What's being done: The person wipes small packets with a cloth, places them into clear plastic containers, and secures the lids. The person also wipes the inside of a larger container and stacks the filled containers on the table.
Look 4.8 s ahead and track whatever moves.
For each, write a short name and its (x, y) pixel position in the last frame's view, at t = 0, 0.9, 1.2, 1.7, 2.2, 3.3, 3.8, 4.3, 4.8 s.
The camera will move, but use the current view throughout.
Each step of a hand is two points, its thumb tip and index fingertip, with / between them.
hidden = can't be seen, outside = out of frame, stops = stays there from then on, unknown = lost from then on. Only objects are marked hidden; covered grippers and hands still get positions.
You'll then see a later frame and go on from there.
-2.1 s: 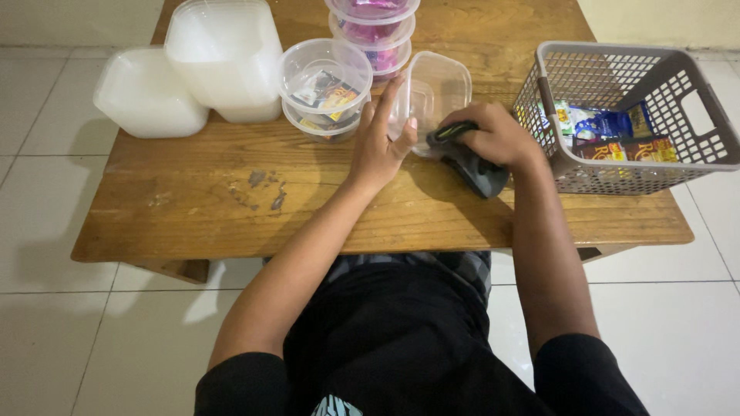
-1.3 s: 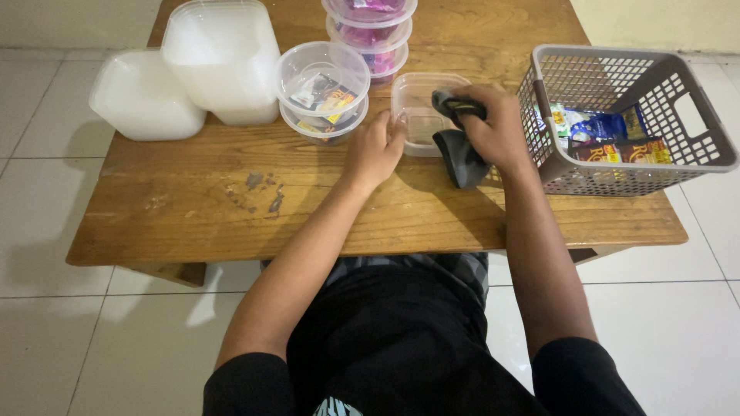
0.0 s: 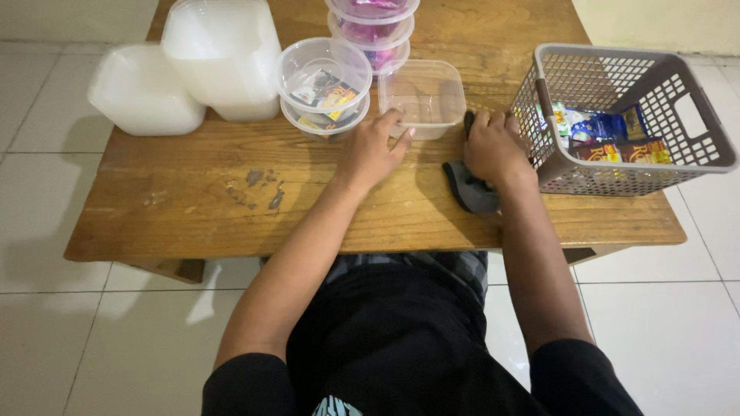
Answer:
dark gray cloth: (469, 179) (464, 168) (491, 170) (491, 170) (491, 170) (491, 170) (491, 170) (491, 170) (481, 168)
dark Royale sachet with yellow strip: hidden hidden hidden hidden hidden (653, 93) (575, 37) (459, 61) (435, 63)
left hand: (413, 131)/(403, 114) (437, 135)/(436, 118) (497, 133)/(504, 114) (604, 115)/(615, 94) (637, 108)/(633, 93) (637, 83)/(644, 44) (536, 38)/(534, 23) (442, 59)/(443, 42) (412, 64)/(410, 47)
right hand: (468, 142)/(484, 120) (474, 157)/(475, 132) (564, 119)/(568, 114) (648, 107)/(656, 94) (638, 135)/(633, 110) (675, 79)/(671, 64) (589, 25)/outside (489, 35)/(497, 17) (479, 128)/(490, 121)

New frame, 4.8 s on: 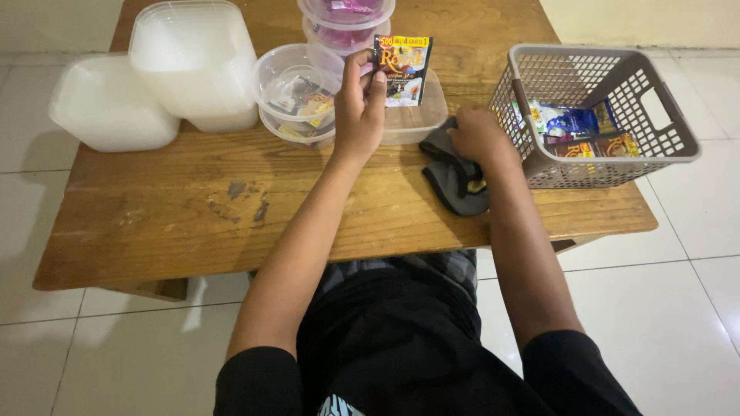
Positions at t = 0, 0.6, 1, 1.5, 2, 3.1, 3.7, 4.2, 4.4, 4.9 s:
dark gray cloth: (456, 171) (464, 159) (417, 119) (400, 114) (400, 123) (389, 132) (396, 135) (402, 130) (396, 120) (389, 123)
dark Royale sachet with yellow strip: (402, 70) (396, 69) (395, 57) (380, 55) (374, 51) (383, 51) (398, 60) (410, 66) (408, 64) (401, 59)
left hand: (380, 72)/(377, 55) (373, 74)/(369, 52) (388, 82)/(372, 55) (371, 79)/(360, 49) (358, 77)/(347, 45) (364, 82)/(357, 44) (372, 99)/(373, 51) (378, 98)/(383, 60) (382, 101)/(386, 59) (378, 101)/(377, 58)
right hand: (451, 131)/(462, 124) (460, 111)/(451, 95) (414, 78)/(432, 65) (392, 116)/(411, 58) (402, 104)/(396, 72) (393, 108)/(383, 81) (400, 113)/(386, 88) (411, 105)/(398, 80) (408, 96)/(399, 68) (399, 99)/(391, 73)

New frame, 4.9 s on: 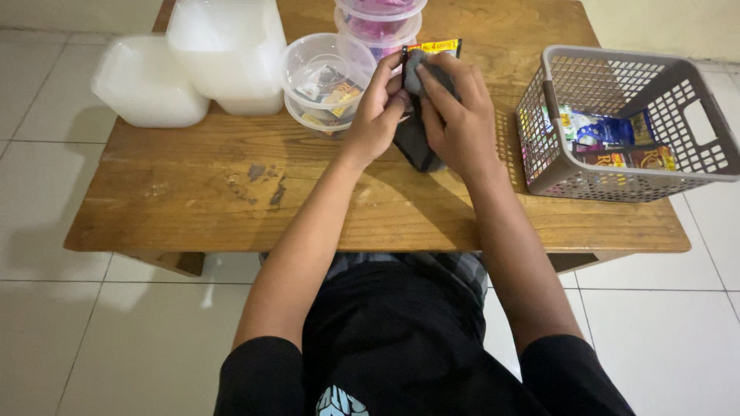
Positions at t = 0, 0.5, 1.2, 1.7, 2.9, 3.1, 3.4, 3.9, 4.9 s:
dark gray cloth: (417, 118) (422, 118) (414, 119) (409, 126) (425, 126) (416, 122) (428, 118) (444, 152) (479, 186)
dark Royale sachet with yellow strip: (434, 55) (421, 58) (417, 50) (423, 52) (403, 58) (405, 60) (402, 59) (404, 57) (421, 79)
left hand: (407, 97)/(409, 53) (406, 89)/(404, 43) (394, 71)/(399, 40) (388, 68)/(400, 42) (382, 66)/(391, 41) (387, 68)/(396, 42) (381, 65)/(388, 36) (379, 66)/(388, 38) (403, 79)/(405, 53)
right hand: (429, 95)/(422, 68) (438, 90)/(436, 60) (429, 96)/(425, 66) (419, 105)/(408, 80) (439, 104)/(429, 77) (432, 104)/(425, 76) (445, 96)/(441, 65) (446, 127)/(436, 102) (459, 105)/(467, 84)

